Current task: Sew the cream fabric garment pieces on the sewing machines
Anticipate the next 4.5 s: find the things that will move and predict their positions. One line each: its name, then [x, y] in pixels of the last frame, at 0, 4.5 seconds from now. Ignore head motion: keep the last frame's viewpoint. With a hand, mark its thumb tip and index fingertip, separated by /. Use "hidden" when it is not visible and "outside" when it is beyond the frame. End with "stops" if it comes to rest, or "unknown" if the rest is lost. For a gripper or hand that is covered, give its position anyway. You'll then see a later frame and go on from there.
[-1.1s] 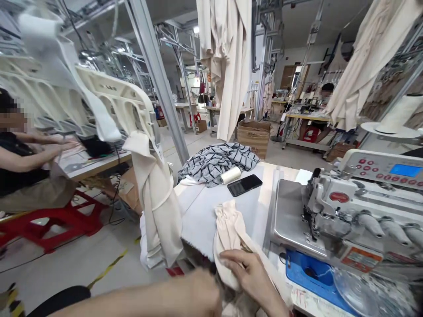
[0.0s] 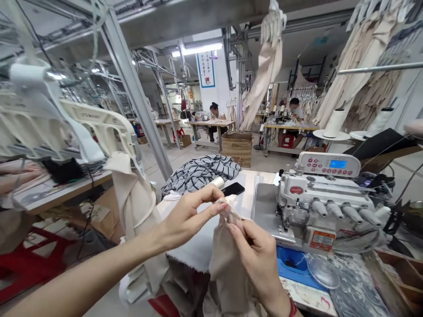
cream fabric garment: [230, 264] [274, 224]
left hand: [226, 205]/[225, 210] [273, 178]/[266, 178]
right hand: [232, 223]/[232, 242] [296, 246]/[291, 264]

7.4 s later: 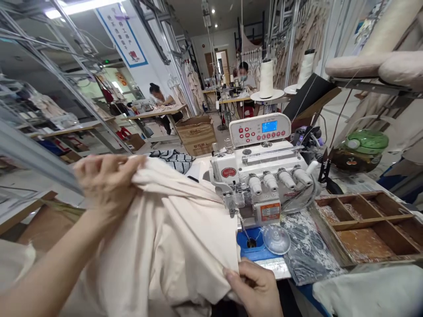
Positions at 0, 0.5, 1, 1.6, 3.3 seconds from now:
cream fabric garment: [175, 242] [187, 244] [178, 250] [173, 271] outside
left hand: [144, 166]/[142, 158] [223, 201]/[226, 204] [236, 276]/[223, 298] outside outside

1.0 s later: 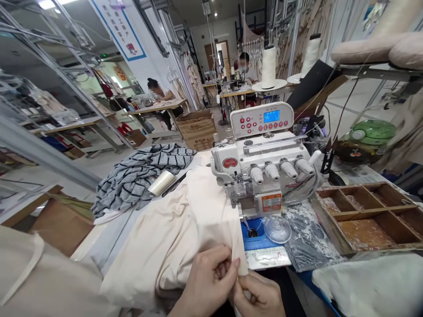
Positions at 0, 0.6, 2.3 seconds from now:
cream fabric garment: [182, 238] [178, 256] outside
left hand: [239, 262]/[226, 282] [217, 306]/[218, 309] outside
right hand: [237, 279]/[237, 308] [246, 314]/outside outside

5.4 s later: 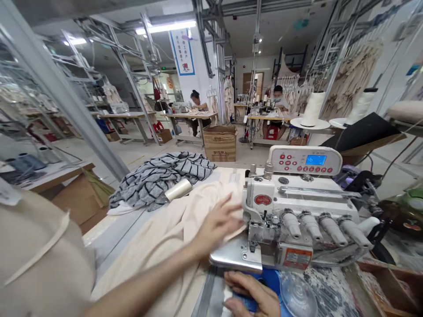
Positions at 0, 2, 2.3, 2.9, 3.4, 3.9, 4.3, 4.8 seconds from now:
cream fabric garment: [175, 238] outside [127, 279] [141, 275] [142, 279] [139, 278] [150, 284] [158, 282]
left hand: [243, 226]/[246, 232] [215, 295]/[225, 269] [221, 264]/[233, 252] [218, 244]/[227, 233] [229, 258]/[239, 253] [210, 263]/[222, 256] [242, 268]/[247, 253] [246, 252]/[241, 254]
right hand: [223, 305]/[222, 279] [236, 263]/[228, 264] [261, 295]/[264, 286] [251, 303]/[250, 296] [232, 291]/[245, 268] [228, 277]/[233, 241] [246, 293]/[261, 263] [232, 298]/outside

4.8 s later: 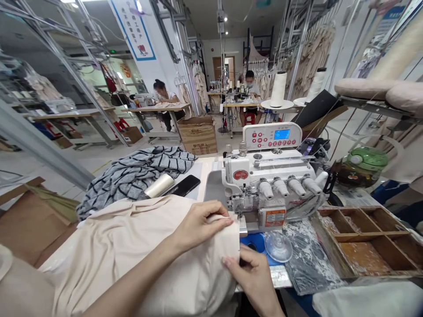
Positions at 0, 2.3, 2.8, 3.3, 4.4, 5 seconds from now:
cream fabric garment: [152, 251] [151, 263] stops
small white label: hidden outside outside [216, 280] [225, 302] [229, 301]
left hand: [233, 218]/[228, 221] outside outside [197, 305]/[210, 296] [222, 306]/[231, 301] [226, 307]/[235, 301]
right hand: [225, 256]/[225, 272] [117, 292]/[108, 290] unknown

